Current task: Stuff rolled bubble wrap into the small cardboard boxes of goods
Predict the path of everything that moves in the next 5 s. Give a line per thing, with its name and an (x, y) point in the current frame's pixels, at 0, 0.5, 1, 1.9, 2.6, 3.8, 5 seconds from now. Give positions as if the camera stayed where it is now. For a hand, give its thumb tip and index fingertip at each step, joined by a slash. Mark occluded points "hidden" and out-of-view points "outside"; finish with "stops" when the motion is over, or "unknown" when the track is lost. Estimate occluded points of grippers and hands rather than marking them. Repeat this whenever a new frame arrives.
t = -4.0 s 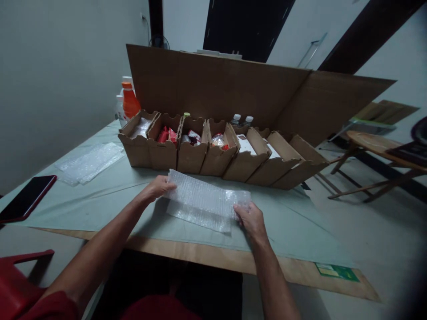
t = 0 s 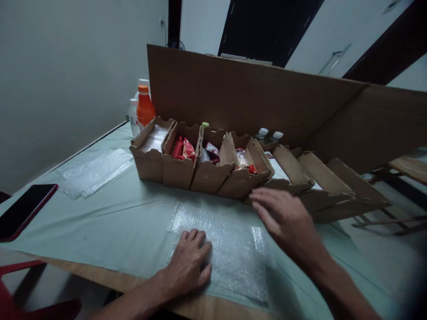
bubble wrap sheet: hidden hidden (197, 242) (202, 287) (225, 253) (224, 236) (224, 236)
left hand: (208, 267)/(209, 253) (210, 266)/(211, 247) (184, 224)/(211, 231) (175, 296)/(179, 293) (198, 230)/(204, 211) (210, 252)/(211, 223) (191, 242)/(204, 240)
right hand: (251, 203)/(244, 198) (207, 145)/(207, 143) (221, 267)/(208, 264) (247, 266)/(241, 262) (256, 246)/(259, 233) unknown

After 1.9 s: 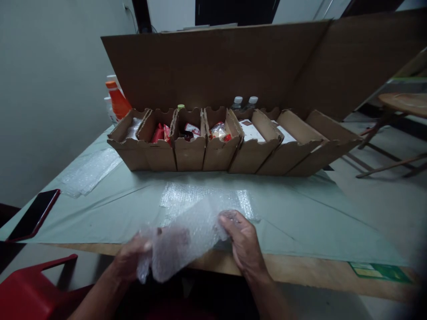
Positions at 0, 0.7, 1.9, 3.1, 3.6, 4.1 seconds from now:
bubble wrap sheet: (187, 238) (213, 214) (214, 204) (214, 204) (214, 204) hidden
bubble wrap sheet: hidden hidden hidden (175, 220) (161, 252) (194, 229)
left hand: (153, 240)/(162, 241) (184, 200)/(187, 184) (197, 215)/(198, 194) (165, 203)/(183, 203) unknown
right hand: (220, 215)/(219, 215) (235, 202)/(238, 192) unknown

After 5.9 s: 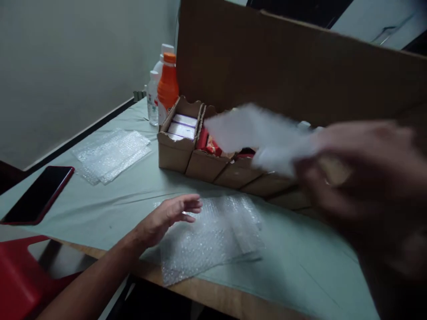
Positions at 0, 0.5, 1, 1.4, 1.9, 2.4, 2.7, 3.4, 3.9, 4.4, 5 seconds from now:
bubble wrap sheet: hidden (246, 302) (220, 232) hidden hidden hidden hidden hidden hidden hidden hidden
stack of bubble wrap sheets: (210, 236) (210, 236) (211, 236) (216, 234) (113, 161) (110, 161) (95, 163) (112, 158) stops
small cardboard box of goods: (395, 203) (395, 203) (395, 203) hidden hidden hidden hidden (394, 212) (405, 242) (391, 253) (400, 252)
left hand: (187, 202)/(200, 197) (250, 289)/(248, 286) (202, 236)/(203, 202) (202, 232)/(202, 228) (106, 163)/(105, 157) (126, 159)/(120, 146) (137, 172)/(133, 164) (221, 221)/(219, 206) (222, 221)/(220, 206) (223, 221)/(221, 207) (282, 252)/(280, 226)

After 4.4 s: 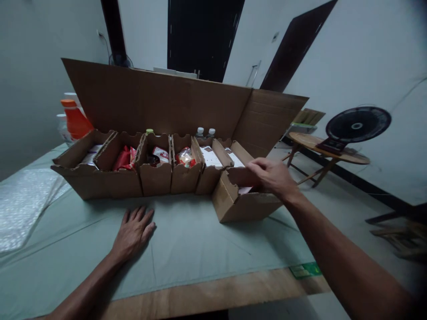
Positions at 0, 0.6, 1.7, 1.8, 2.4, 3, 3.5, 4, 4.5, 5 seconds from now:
small bubble wrap sheet: hidden hidden hidden hidden outside (136, 237) (167, 241) (168, 240) (161, 254) (158, 259)
left hand: (152, 223)/(153, 211) (196, 227)/(194, 207) (106, 251)/(111, 234) (88, 249)/(94, 234) outside/(5, 213) (159, 246)/(165, 236) (148, 247)/(150, 229) (136, 253)/(141, 237) (127, 241)/(131, 238) (145, 233)/(153, 218)
right hand: (250, 165)/(247, 171) (290, 204)/(283, 203) (185, 233)/(184, 223) (179, 232)/(179, 222) (161, 227)/(163, 217) (155, 232)/(163, 220) (183, 232)/(181, 218) (195, 235)/(193, 226) (184, 246)/(185, 245) (184, 301)/(173, 279)

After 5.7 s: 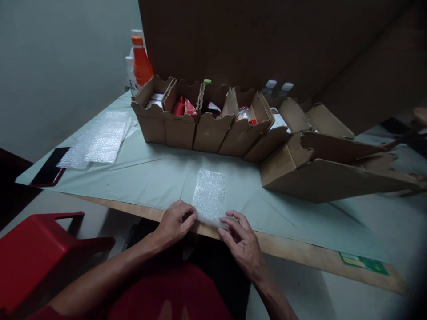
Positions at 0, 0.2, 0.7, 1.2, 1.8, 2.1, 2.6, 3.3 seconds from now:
small bubble wrap sheet: (209, 197) (210, 198) (212, 199) (211, 201) (212, 205) (212, 202) (204, 209) (221, 227)
left hand: (193, 214)/(197, 217) (193, 208)/(196, 212) (195, 207)/(198, 202) (194, 214)/(201, 210) (195, 214)/(204, 209) (198, 205)/(201, 196) (206, 211)/(208, 208) (225, 239)/(223, 241)
right hand: (221, 228)/(218, 220) (215, 228)/(223, 204) (225, 225)/(221, 214) (218, 216)/(212, 214) (220, 220)/(214, 214) (220, 218)/(213, 210) (214, 220)/(210, 217) (228, 230)/(225, 224)

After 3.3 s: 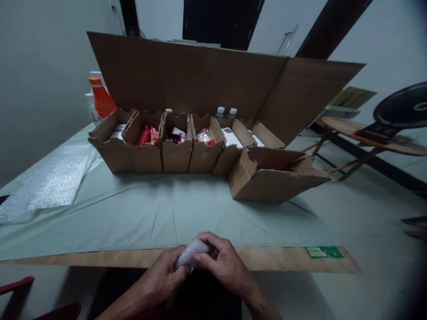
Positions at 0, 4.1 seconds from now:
small cardboard box of goods: (275, 176) (200, 196)
left hand: (195, 267)/(195, 270) (166, 226)/(153, 192)
right hand: (198, 256)/(195, 249) (211, 225)/(215, 215)

